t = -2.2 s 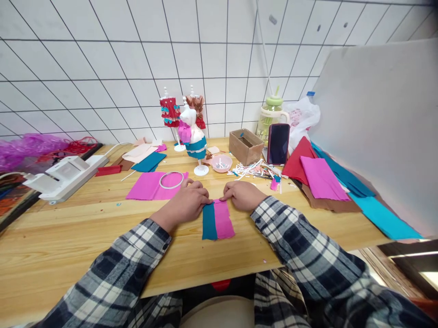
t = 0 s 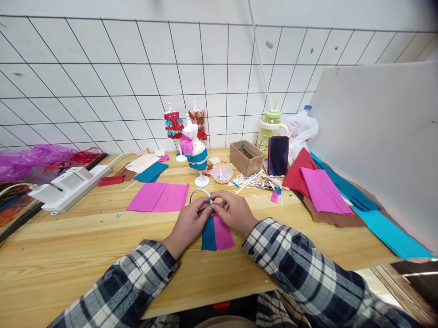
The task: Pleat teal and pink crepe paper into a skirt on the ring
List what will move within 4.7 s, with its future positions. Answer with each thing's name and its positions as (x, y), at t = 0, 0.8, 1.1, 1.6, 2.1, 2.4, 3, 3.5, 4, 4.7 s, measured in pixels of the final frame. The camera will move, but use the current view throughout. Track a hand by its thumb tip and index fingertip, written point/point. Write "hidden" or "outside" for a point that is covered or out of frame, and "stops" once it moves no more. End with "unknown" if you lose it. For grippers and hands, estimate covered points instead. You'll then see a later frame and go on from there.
thin white tape ring: (200, 200) (199, 200) (201, 200) (204, 201) (205, 198) (167, 192) (166, 197) stops
left hand: (212, 207)/(215, 200) (211, 208)/(215, 202) (212, 207)/(217, 203) (214, 209)/(217, 210) (207, 203)/(209, 206) (185, 194)/(181, 198) (215, 210)/(214, 214) (212, 208)/(219, 206) stops
right hand: (214, 207)/(210, 198) (213, 208)/(211, 202) (214, 207)/(212, 198) (215, 204)/(214, 205) (215, 204)/(213, 206) (223, 197)/(221, 198) (216, 206)/(215, 207) (221, 199)/(219, 199) (217, 203)/(214, 203) (215, 204)/(214, 204)

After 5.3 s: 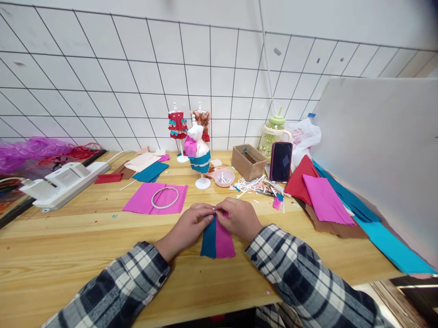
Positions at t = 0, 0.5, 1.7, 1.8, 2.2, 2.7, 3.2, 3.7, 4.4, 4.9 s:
left hand: (214, 216)/(221, 215) (207, 210)/(209, 214) (209, 210)/(212, 215) (205, 211)/(211, 215) (202, 215)/(212, 216) (211, 213)/(215, 217) (213, 214)/(216, 219) (213, 214)/(218, 215) (211, 215)/(218, 216) (212, 216)/(215, 218)
right hand: (218, 211)/(215, 212) (212, 214)/(206, 211) (213, 213)/(207, 209) (212, 215)/(206, 210) (214, 212)/(210, 210) (215, 214)/(213, 213) (215, 213)/(214, 213) (233, 196)/(233, 201) (227, 198)/(223, 193) (214, 214)/(213, 212)

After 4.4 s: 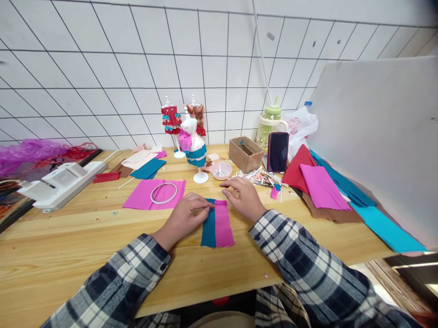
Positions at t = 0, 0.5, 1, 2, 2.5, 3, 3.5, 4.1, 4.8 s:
teal and pink crepe paper piece: (217, 224) (217, 225) (217, 225) (211, 233) (210, 226) stops
right hand: (224, 191)/(220, 186) (212, 207)/(211, 205) (216, 205)/(215, 205) (216, 208)/(211, 181) (215, 203)/(214, 204) (214, 204)/(214, 204) (216, 202)/(214, 202) (220, 198)/(216, 196) (221, 204)/(217, 203)

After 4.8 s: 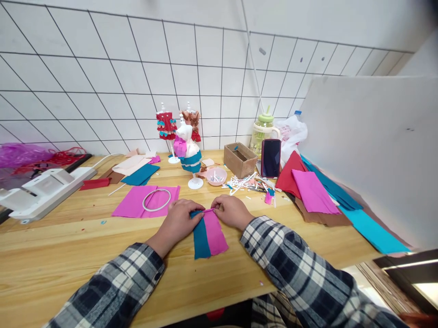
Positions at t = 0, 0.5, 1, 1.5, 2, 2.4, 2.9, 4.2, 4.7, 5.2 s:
teal and pink crepe paper piece: (209, 234) (207, 235) (207, 236) (206, 236) (206, 243) (208, 246) (205, 250) (210, 200) (205, 205) (205, 204)
left hand: (203, 213)/(205, 212) (203, 213)/(206, 212) (202, 218)/(208, 219) (198, 205)/(197, 204) (208, 220)/(201, 219) (211, 234)/(204, 222) (204, 229)/(203, 223) (203, 213)/(202, 204) (205, 219)/(205, 219) (203, 217)/(202, 220)
right hand: (216, 210)/(213, 210) (216, 211)/(212, 210) (218, 209)/(212, 209) (216, 215)/(215, 214) (211, 222)/(210, 215) (211, 227)/(210, 219) (213, 227)/(212, 221) (213, 211)/(214, 210) (215, 218)/(212, 213) (215, 217)/(213, 214)

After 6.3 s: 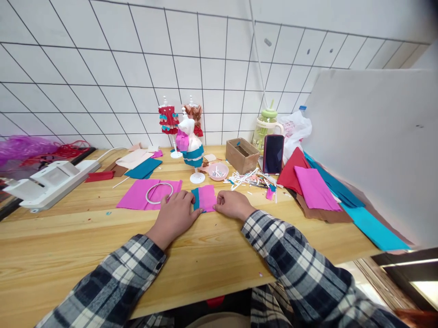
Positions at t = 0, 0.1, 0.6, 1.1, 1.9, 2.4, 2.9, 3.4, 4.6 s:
teal and pink crepe paper piece: (205, 199) (205, 200) (204, 198) (205, 198) (203, 199) (210, 212) (212, 231) stops
left hand: (201, 209)/(194, 205) (201, 209)/(194, 202) (203, 209)/(202, 203) (203, 209)/(203, 211) (204, 208)/(204, 208) (203, 212)/(209, 211) (210, 214)/(210, 206) (205, 212)/(206, 212) (204, 218)/(205, 222)
right hand: (215, 207)/(219, 205) (218, 205)/(218, 201) (215, 211)/(212, 210) (216, 211)/(213, 207) (213, 207)/(211, 205) (219, 196)/(219, 196) (217, 209)/(214, 210) (217, 211)/(213, 210) (223, 214)/(215, 214)

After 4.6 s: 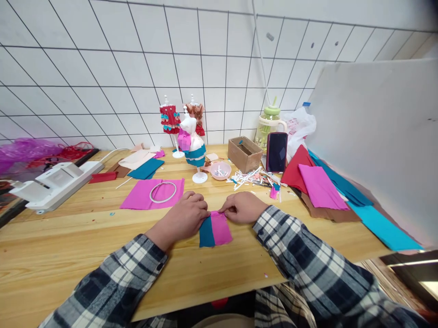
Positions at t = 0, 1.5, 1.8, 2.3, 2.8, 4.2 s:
teal and pink crepe paper piece: (214, 230) (214, 221) (214, 222) (215, 229) (214, 225) (216, 224)
left hand: (207, 217)/(208, 221) (207, 201)/(207, 204) (208, 201)/(207, 205) (212, 207)/(212, 210) (212, 206)/(212, 208) (208, 208)/(210, 208)
right hand: (227, 213)/(219, 213) (213, 207)/(216, 213) (213, 207)/(213, 211) (214, 206)/(212, 205) (214, 206)/(212, 201) (222, 205)/(218, 202)

